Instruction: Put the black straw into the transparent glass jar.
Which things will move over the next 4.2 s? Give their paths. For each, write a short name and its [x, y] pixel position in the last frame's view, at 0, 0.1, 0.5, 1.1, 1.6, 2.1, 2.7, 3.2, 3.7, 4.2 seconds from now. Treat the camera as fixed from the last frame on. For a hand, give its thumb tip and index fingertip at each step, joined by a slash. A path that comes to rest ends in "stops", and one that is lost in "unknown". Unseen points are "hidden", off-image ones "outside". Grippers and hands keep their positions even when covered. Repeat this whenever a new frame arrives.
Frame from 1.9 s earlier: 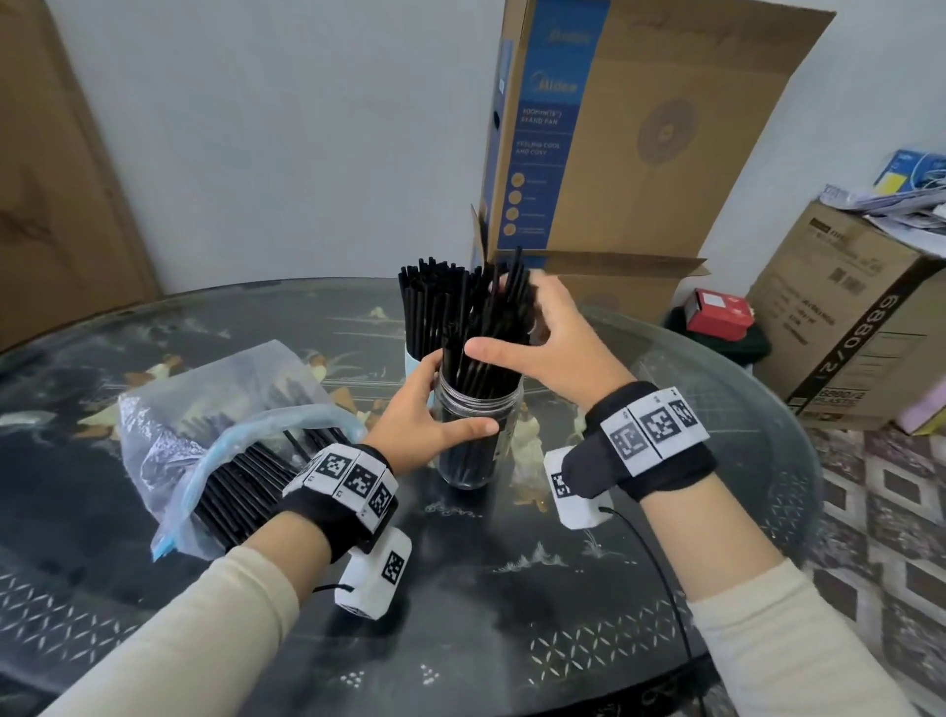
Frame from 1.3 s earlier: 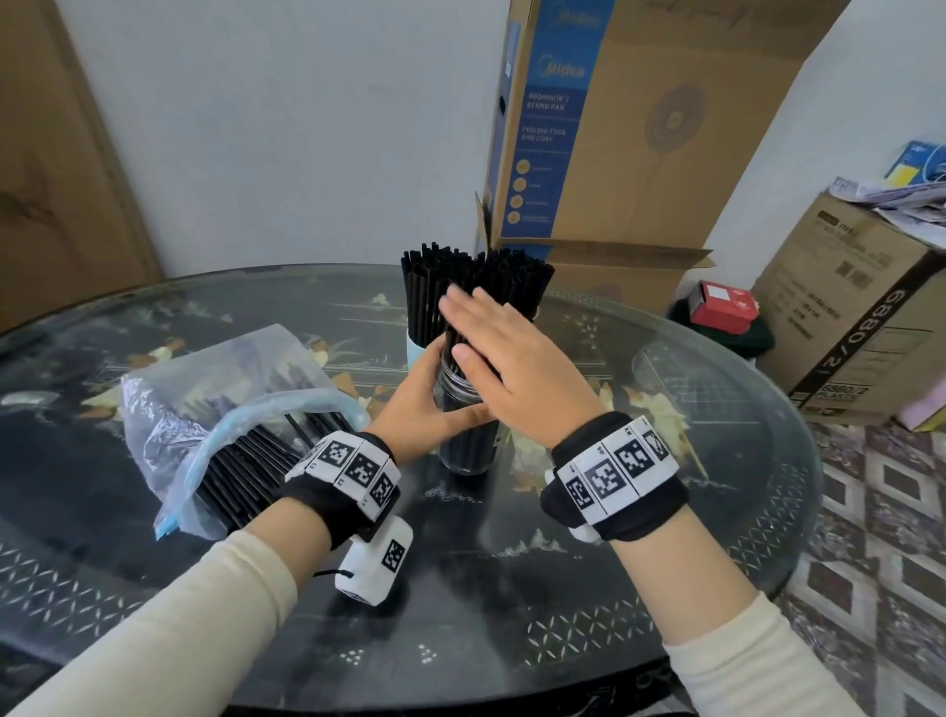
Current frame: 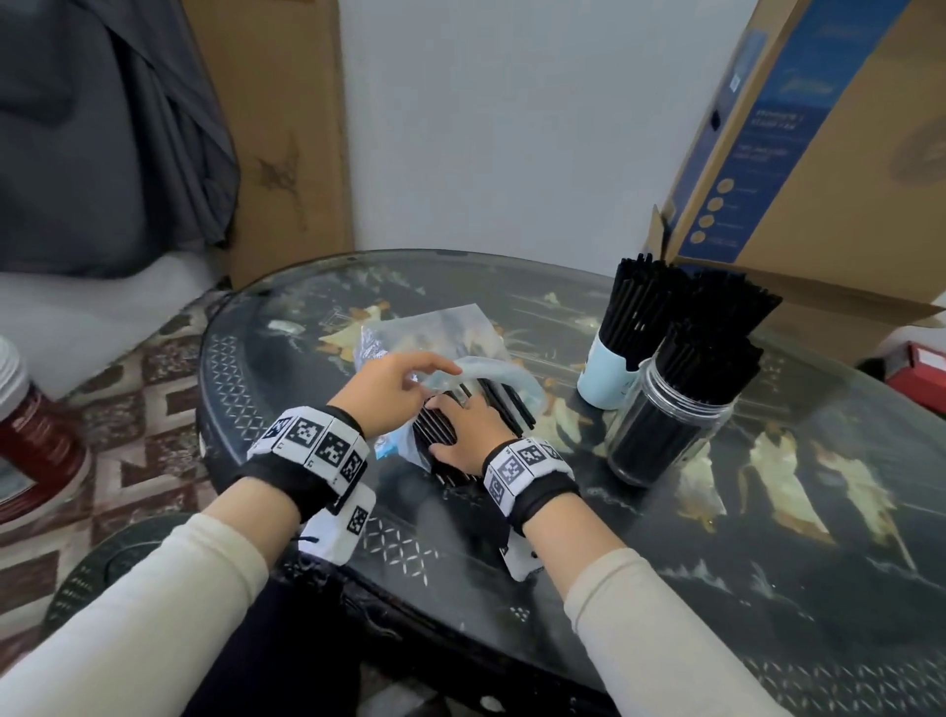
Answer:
bundle of black straws: [442, 424] [435, 428] [454, 419] [585, 479] [621, 454] [599, 442] [815, 383] [801, 311] [747, 333] hidden
left hand: [416, 384]/[461, 373] [415, 383]/[458, 371] [424, 386]/[461, 377] [566, 481]/[578, 455] [629, 488]/[634, 456] [616, 466]/[623, 492] [753, 465]/[689, 349] [709, 436]/[671, 355] [702, 433]/[672, 352] [688, 428]/[661, 351]
right hand: [432, 446]/[430, 405] [436, 445]/[427, 407] [460, 431]/[446, 423] [593, 510]/[544, 491] [620, 449]/[599, 395] [618, 444]/[668, 334] [758, 367]/[768, 378] [782, 276]/[787, 285] [706, 337]/[749, 268] [689, 368]/[702, 309]

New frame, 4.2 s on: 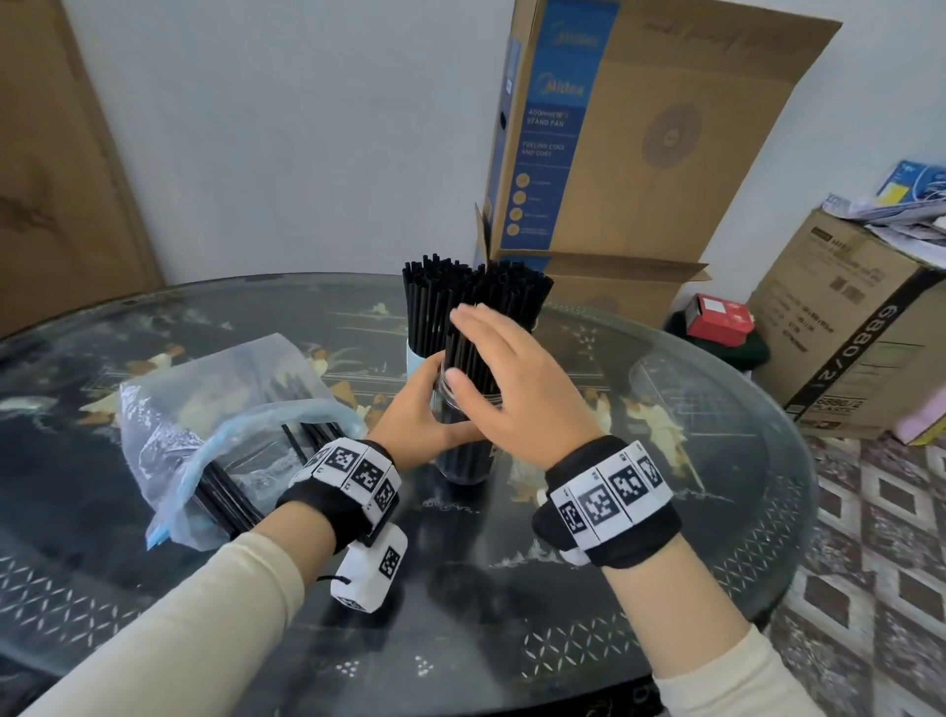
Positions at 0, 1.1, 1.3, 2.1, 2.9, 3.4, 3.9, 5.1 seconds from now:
bundle of black straws: [226, 500] [226, 500] [226, 500] [195, 506] [209, 480] [225, 467] [317, 509] [388, 481]
clear plastic bag with blue rim: [232, 436] [236, 418] [229, 417] [235, 412] [241, 414] [241, 418] [242, 437] [242, 437]
left hand: [487, 420]/[456, 349] [238, 433]/[262, 418] [190, 475]/[244, 449] [173, 463]/[227, 432] [188, 457]/[235, 421] [192, 453]/[237, 418] [318, 530]/[353, 456] [418, 497]/[413, 453]
right hand: [455, 365]/[458, 305] [312, 443]/[302, 432] [258, 478]/[282, 435] [246, 476]/[236, 458] [254, 507]/[230, 498] [280, 486]/[252, 477] [381, 527]/[325, 512] [349, 457]/[340, 390]

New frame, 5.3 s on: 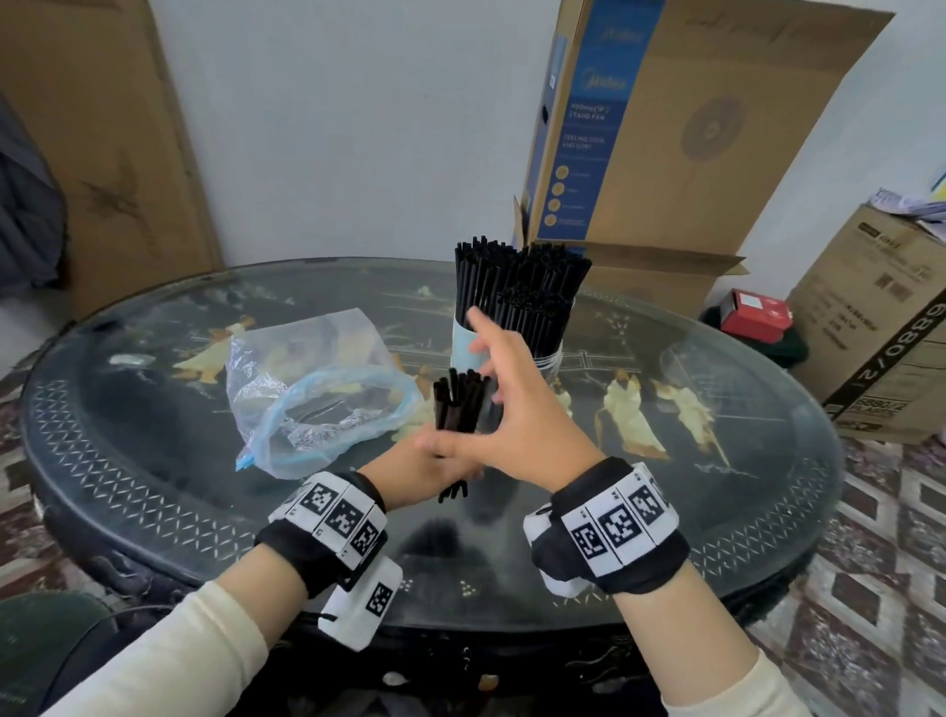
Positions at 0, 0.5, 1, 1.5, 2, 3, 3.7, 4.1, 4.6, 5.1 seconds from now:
bundle of black straws: [458, 423] [598, 317] [604, 254] [579, 262] [596, 260] [570, 296] [550, 290] hidden hidden hidden
transparent glass jar: [542, 371] [542, 371] [513, 401] [513, 411] [514, 416] [518, 422] [516, 409] [514, 407] [510, 406] [506, 403]
left hand: [497, 454]/[494, 460] [561, 411]/[499, 297] [546, 383]/[526, 323] [545, 365]/[527, 319] [549, 387]/[541, 329] [550, 397]/[520, 336] [552, 382]/[503, 324] [547, 377]/[507, 327] [536, 379]/[511, 331] [529, 378]/[516, 320]
right hand: [422, 439]/[459, 315] [555, 310]/[562, 322] [570, 241]/[580, 256] [540, 256]/[553, 267] [554, 250]/[572, 267] [529, 309]/[557, 257] [538, 279]/[541, 244] [538, 310]/[535, 276] [525, 336]/[526, 292] [512, 356]/[509, 311]

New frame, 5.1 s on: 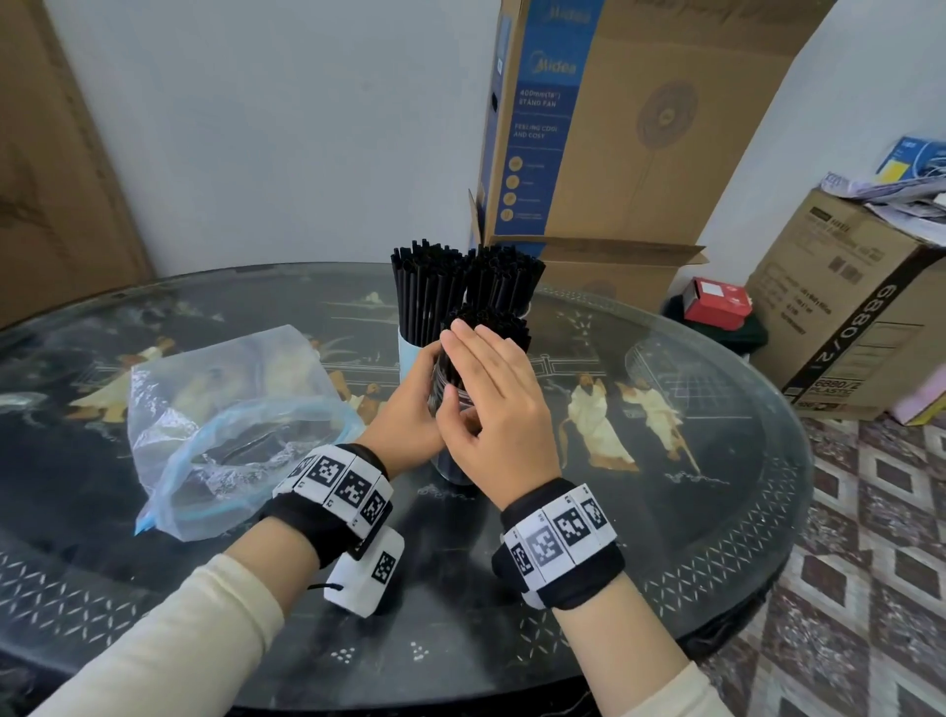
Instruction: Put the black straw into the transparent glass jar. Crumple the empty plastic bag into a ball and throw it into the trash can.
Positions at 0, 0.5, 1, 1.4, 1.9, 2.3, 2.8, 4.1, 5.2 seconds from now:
transparent glass jar: [454, 433] [474, 439] [565, 389] [561, 344] [562, 333] [560, 341] stops
clear plastic bag with blue rim: [236, 430] [236, 430] [236, 430] [236, 430] [236, 430] [237, 421] [260, 406] [381, 401] [363, 436]
left hand: [479, 402]/[461, 335] [470, 420]/[471, 353] [457, 335]/[386, 296] [456, 341]/[409, 317] [436, 354]/[388, 312] [286, 406]/[301, 388] [217, 383]/[219, 358] [330, 420]/[297, 336] [403, 473]/[382, 353]
right hand: [454, 383]/[448, 330] [470, 419]/[502, 334] [551, 354]/[597, 321] [550, 301]/[604, 287] [535, 337]/[562, 319] [318, 454]/[300, 451] [310, 438]/[327, 405] [443, 407]/[432, 337] [346, 447]/[362, 327]

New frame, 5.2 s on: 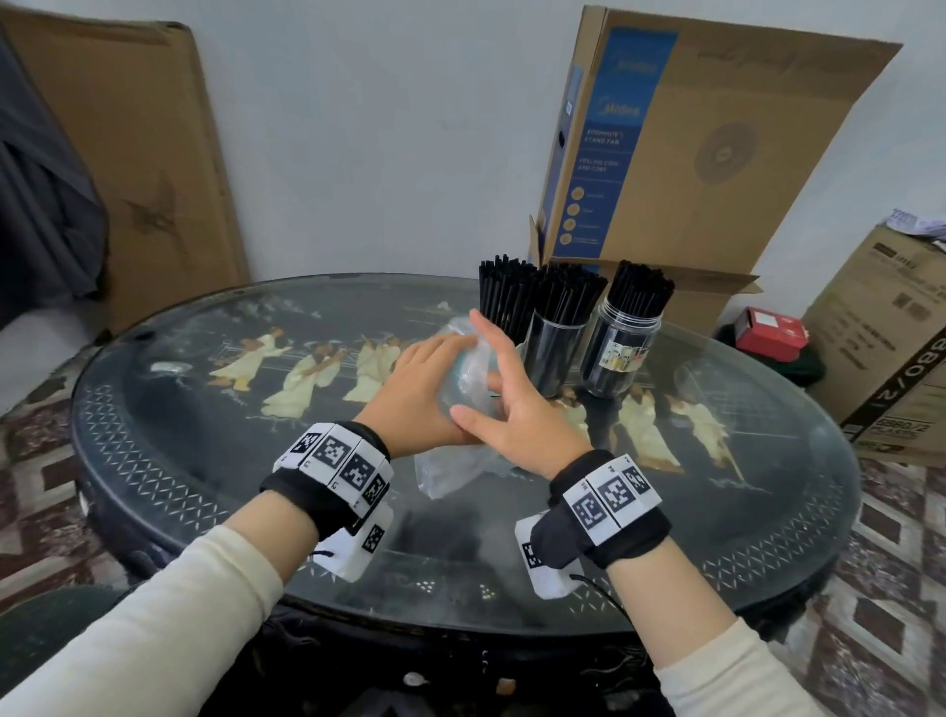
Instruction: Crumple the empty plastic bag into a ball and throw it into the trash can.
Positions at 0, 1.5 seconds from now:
clear plastic bag with blue rim: [466, 399] [448, 419]
left hand: [492, 433]/[477, 341] [452, 397]/[448, 360]
right hand: [452, 407]/[472, 315] [444, 410]/[446, 351]

